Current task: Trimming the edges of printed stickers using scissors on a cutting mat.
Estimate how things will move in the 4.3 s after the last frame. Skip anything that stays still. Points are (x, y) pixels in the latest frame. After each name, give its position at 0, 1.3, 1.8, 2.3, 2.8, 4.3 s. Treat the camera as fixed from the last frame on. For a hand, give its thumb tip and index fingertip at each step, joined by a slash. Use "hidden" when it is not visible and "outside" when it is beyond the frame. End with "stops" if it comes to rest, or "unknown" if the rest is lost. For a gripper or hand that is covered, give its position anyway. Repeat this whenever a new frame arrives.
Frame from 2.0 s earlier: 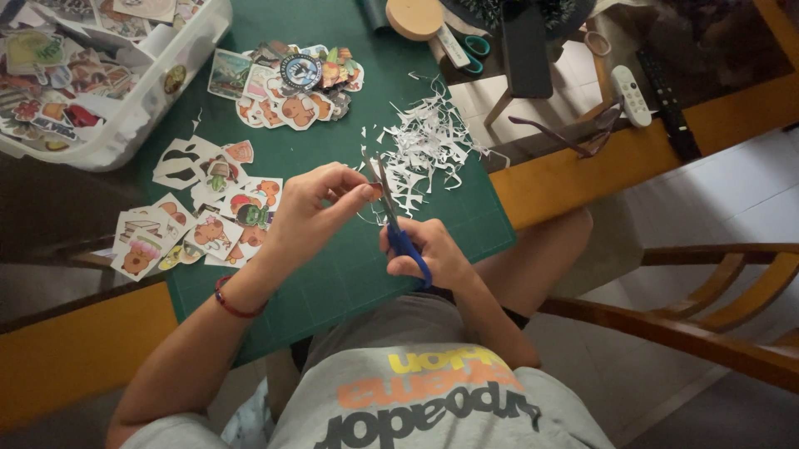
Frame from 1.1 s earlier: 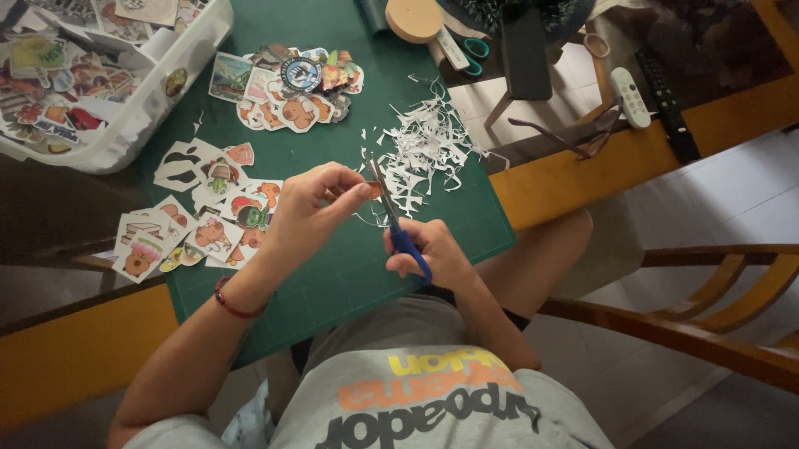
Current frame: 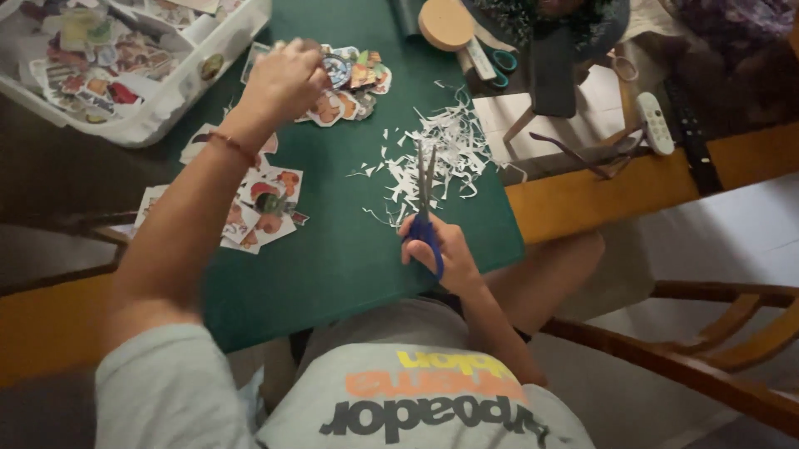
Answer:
blue-handled scissors: (423, 218) (419, 219) (417, 201) (433, 195) (437, 194) (405, 224)
small green and brown sticker: hidden (338, 157) (386, 169) (394, 179) stops
left hand: (320, 69)/(313, 73) (341, 165)/(342, 138) (386, 173)/(385, 153) (390, 183)/(392, 162) (393, 186)/(400, 164) (392, 192)/(394, 169)
right hand: (409, 243)/(402, 237) (401, 249)/(395, 236) (396, 237)/(397, 214) (404, 218)/(407, 203) (409, 218)/(408, 202) (381, 261)/(388, 236)

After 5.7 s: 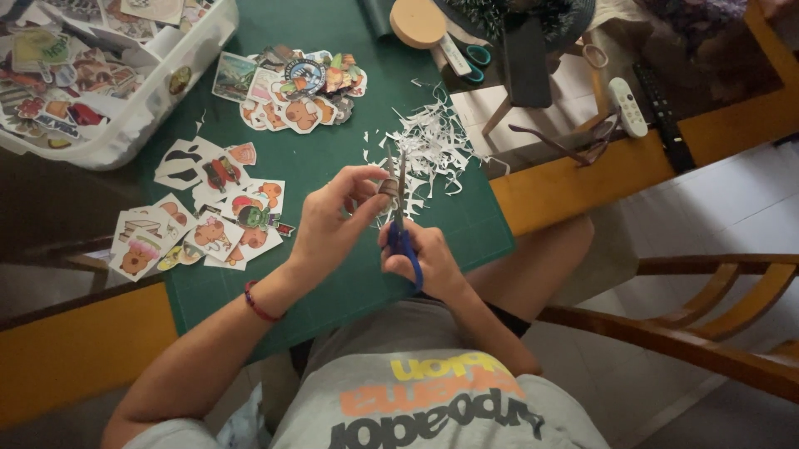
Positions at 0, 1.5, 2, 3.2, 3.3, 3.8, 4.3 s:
left hand: (385, 199)/(386, 174) (370, 183)/(376, 173) (381, 191)/(385, 180) (376, 188)/(384, 178) (374, 189)/(383, 179) (379, 192)/(385, 180) (393, 202)/(381, 207)

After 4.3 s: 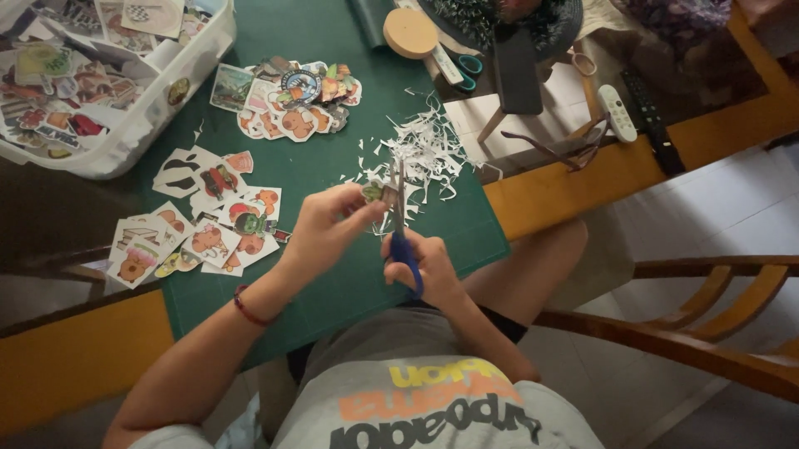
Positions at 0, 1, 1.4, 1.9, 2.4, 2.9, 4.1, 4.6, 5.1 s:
left hand: (387, 209)/(375, 214) (378, 202)/(377, 214) (374, 200)/(371, 210) (372, 200)/(367, 210) (373, 197)/(371, 206) (378, 202)/(372, 215) (374, 198)/(375, 207) stops

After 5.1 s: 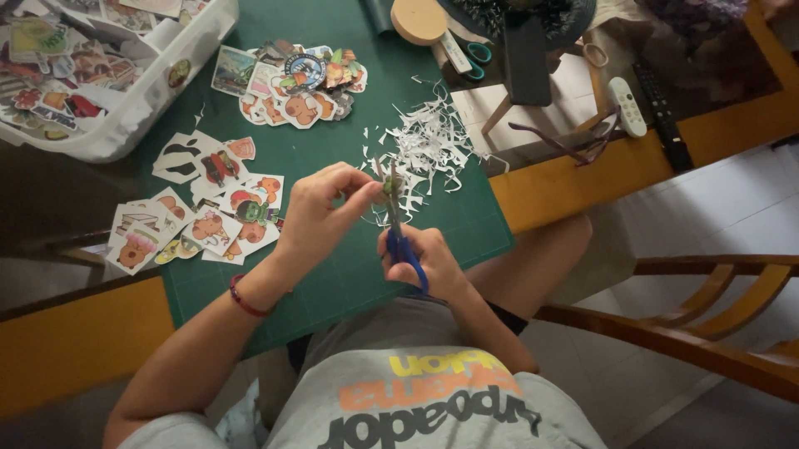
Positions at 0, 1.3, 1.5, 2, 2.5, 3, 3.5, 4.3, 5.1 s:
blue-handled scissors: (396, 227) (398, 226) (403, 226) (416, 217) (414, 218) (414, 220) (402, 228) (400, 227) (411, 229)
small green and brown sticker: (391, 187) (394, 188) (394, 188) (414, 180) (411, 181) (411, 182) (400, 190) (396, 194) (404, 199)
left hand: (377, 188)/(374, 195) (383, 192)/(381, 198) (388, 197)/(389, 203) (385, 355)/(427, 332) outside outside (387, 184)/(368, 171) (389, 188)/(383, 190) (399, 206)/(393, 210)
right hand: (383, 276)/(380, 253) (387, 276)/(378, 251) (391, 276)/(380, 250) (413, 261)/(393, 239) (410, 264)/(390, 243) (410, 265)/(391, 241) (390, 280)/(384, 252) (388, 281)/(383, 252) (412, 286)/(382, 252)

